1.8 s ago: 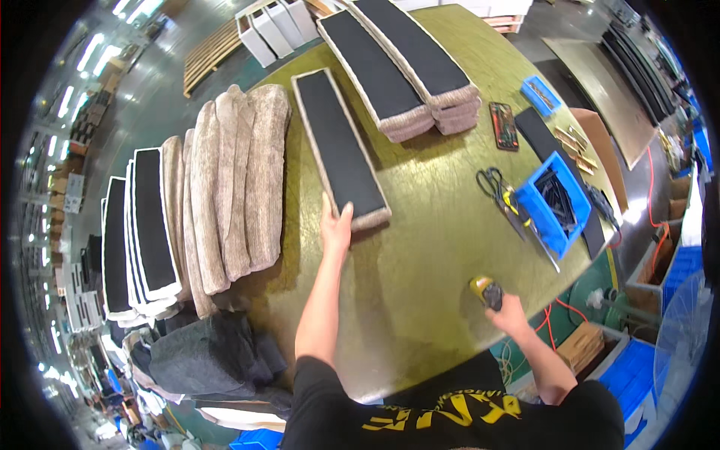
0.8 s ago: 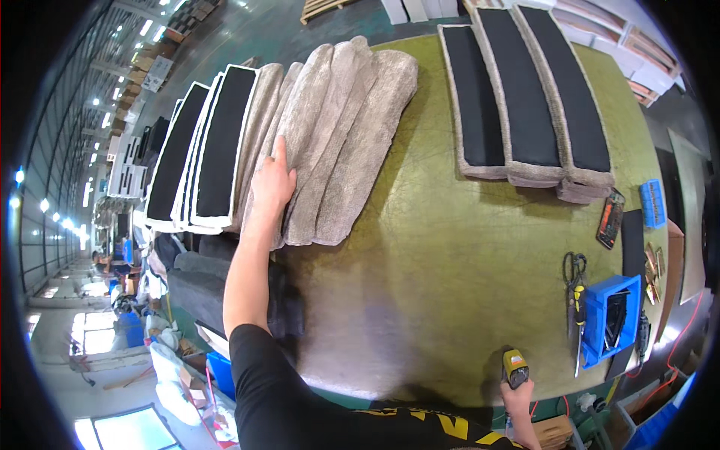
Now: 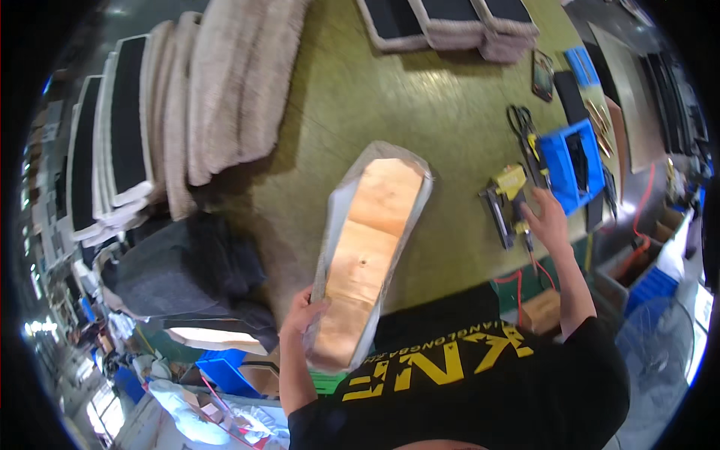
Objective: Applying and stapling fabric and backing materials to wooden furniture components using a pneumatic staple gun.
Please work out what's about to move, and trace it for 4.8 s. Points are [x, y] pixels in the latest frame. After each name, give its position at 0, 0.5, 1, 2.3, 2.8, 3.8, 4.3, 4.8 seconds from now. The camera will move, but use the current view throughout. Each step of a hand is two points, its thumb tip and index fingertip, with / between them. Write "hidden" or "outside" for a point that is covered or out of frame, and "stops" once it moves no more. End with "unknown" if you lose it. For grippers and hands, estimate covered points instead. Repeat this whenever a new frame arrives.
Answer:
wooden panel wrapped in beige fabric: [367, 250] [377, 266] [364, 259] [369, 263] [364, 268] [402, 246] [395, 251] [405, 246]
yellow pneumatic staple gun: [507, 200] [507, 200] [507, 200] [500, 212] [457, 205] [410, 284] [399, 292] [384, 299]
left hand: [325, 302]/[325, 288] [337, 292]/[326, 271] [410, 214]/[408, 202] [430, 219]/[429, 202] [430, 219]/[431, 209] [348, 295]/[334, 286] [351, 302]/[349, 289] [353, 306]/[351, 295]
right hand: [519, 210]/[527, 194] [449, 203]/[446, 196] [429, 198]/[423, 184] [496, 239]/[497, 223] [462, 229]/[469, 224] [417, 303]/[413, 282] [396, 312]/[400, 301] [394, 312]/[392, 295]

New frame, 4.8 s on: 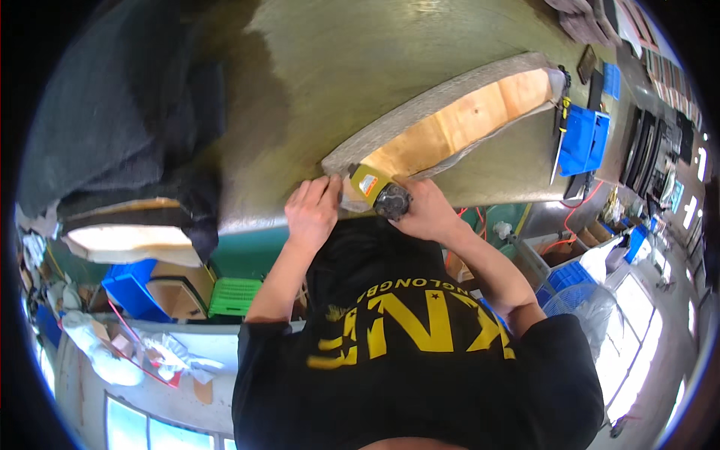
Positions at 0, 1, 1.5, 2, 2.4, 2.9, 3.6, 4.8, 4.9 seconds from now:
wooden panel wrapped in beige fabric: [452, 126] [453, 45] [435, 139] [410, 129] [426, 150] [445, 159] [429, 138] [407, 155] [407, 152]
yellow pneumatic staple gun: [379, 191] [533, 157] [533, 157] [533, 157] [533, 157] [533, 157] [533, 157] [552, 167] [552, 162]
left hand: [334, 196]/[336, 178] [419, 143]/[403, 131] [387, 154]/[374, 100] [329, 140]/[324, 121] [401, 131]/[401, 105] [465, 114]/[459, 102] [471, 121]/[481, 115] [476, 141]/[485, 123] [478, 141]/[486, 126]
right hand: [395, 210]/[395, 187] [482, 112]/[484, 85] [388, 142]/[382, 133] [482, 99]/[494, 95] [478, 115]/[488, 105] [475, 110]/[480, 110] [498, 130]/[498, 124] [535, 168]/[538, 162] [537, 172]/[534, 163]

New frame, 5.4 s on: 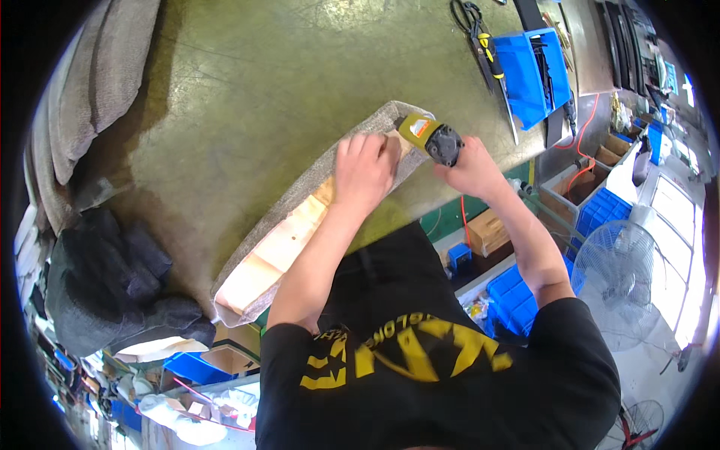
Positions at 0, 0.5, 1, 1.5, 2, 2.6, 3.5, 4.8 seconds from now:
wooden panel wrapped in beige fabric: [309, 211] [339, 198] [348, 196] [350, 195] [359, 180] [378, 171] [360, 131] [335, 119]
yellow pneumatic staple gun: [431, 138] [425, 172] [335, 246] [299, 266] [347, 251] [498, 146] [461, 135] [461, 135]
left hand: [390, 159]/[391, 143] [245, 275]/[237, 280] [268, 264]/[265, 254] [274, 266]/[270, 253] [266, 272]/[261, 262] [316, 239]/[285, 228] [355, 224]/[326, 161] [324, 37]/[308, 6]
right hand: [440, 167]/[443, 154] [422, 199]/[425, 194] [349, 258]/[343, 231] [316, 281]/[315, 259] [360, 268]/[357, 243] [476, 160]/[481, 164] [381, 103]/[378, 109] [394, 118]/[404, 102]

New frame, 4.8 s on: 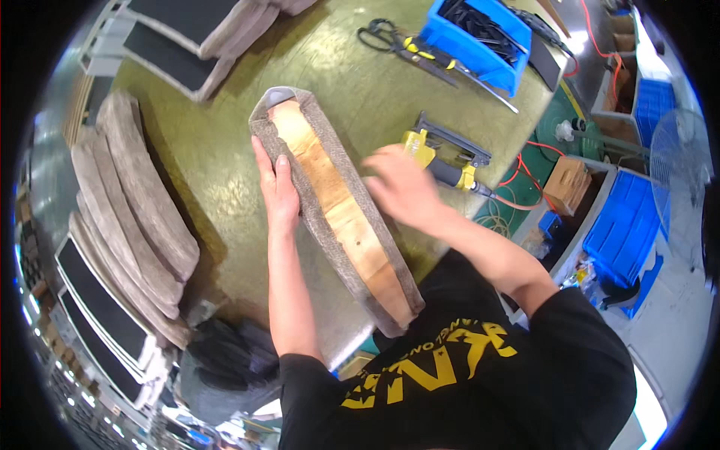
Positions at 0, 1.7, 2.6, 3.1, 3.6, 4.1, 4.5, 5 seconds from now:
wooden panel wrapped in beige fabric: [335, 205] [353, 213] [358, 206] [361, 204] [368, 207] [374, 208] stops
yellow pneumatic staple gun: [441, 157] [325, 143] [353, 172] [371, 205] [393, 231] [409, 259] [420, 275] [429, 292]
left hand: [284, 155]/[258, 137] [316, 164]/[272, 148] [339, 213]/[333, 197] [359, 233]/[353, 218] [376, 250]/[366, 230] [387, 264]/[375, 241] [398, 277]/[378, 249] [408, 293]/[382, 262]
right hand: [375, 179]/[374, 162] [353, 148]/[344, 135] [380, 194]/[365, 175] [387, 217]/[378, 206] [404, 241]/[392, 227] [422, 264]/[406, 251] [432, 281]/[419, 267] [439, 299]/[427, 281]

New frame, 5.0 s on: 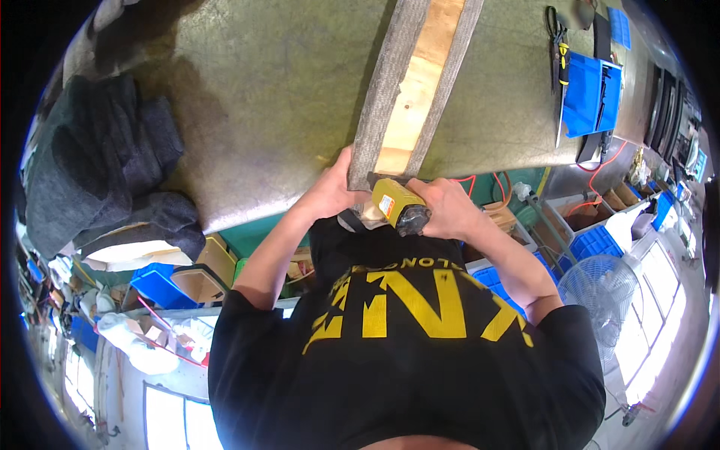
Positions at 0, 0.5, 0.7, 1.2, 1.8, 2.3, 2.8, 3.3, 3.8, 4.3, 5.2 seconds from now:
wooden panel wrapped in beige fabric: [414, 99] [406, 99] [407, 84] [385, 45] [354, 52] [374, 76] [393, 70] [389, 69] [378, 88] [373, 78] [384, 79]
yellow pneumatic staple gun: [399, 206] [385, 225] [380, 221] [502, 95] [502, 95] [502, 95] [502, 95] [502, 95] [502, 88] [520, 79] [442, 6]
left hand: [370, 193]/[366, 145] [348, 147]/[364, 145] [352, 150]/[358, 141] [296, 187]/[279, 150] [343, 64]/[289, 2] [392, 76]/[355, 24] [410, 98]/[364, 40] outside outside outside [407, 22]/outside
right hand: [411, 218]/[411, 193] [407, 234]/[404, 213] [403, 228]/[401, 206] [417, 126]/[440, 75] [366, 5]/[368, 7] [379, 17]/[369, 13] outside outside [495, 114]/[518, 96] [508, 101]/[509, 83] [461, 35]/[465, 24]

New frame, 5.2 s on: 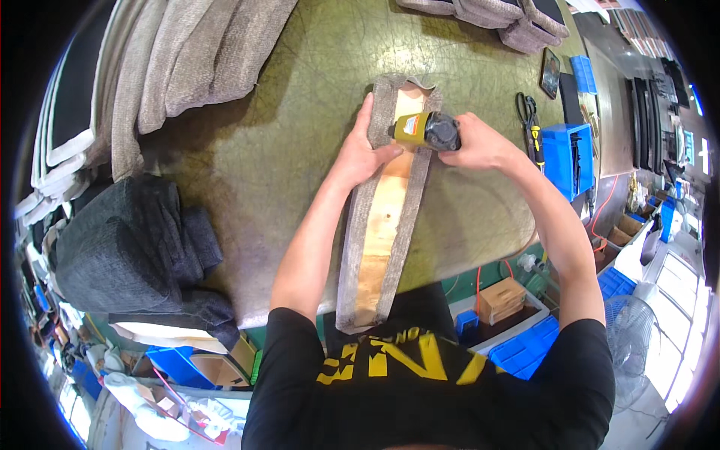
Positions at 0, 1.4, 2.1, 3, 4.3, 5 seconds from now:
wooden panel wrapped in beige fabric: [387, 202] [391, 180] [388, 186] [384, 200] [390, 198] [392, 206]
yellow pneumatic staple gun: [426, 130] [481, 152] [481, 152] [463, 144] [413, 183] [413, 196]
left hand: [400, 149]/[370, 97] [393, 227]/[369, 187] [391, 132]/[373, 101] [368, 175]/[345, 137] [372, 215]/[354, 187] [356, 227]/[373, 224]
right hand: [444, 157]/[447, 143] [404, 172]/[394, 188] [396, 158]/[395, 176] [468, 170]/[464, 160] [432, 202]/[428, 188] [430, 220]/[428, 205]

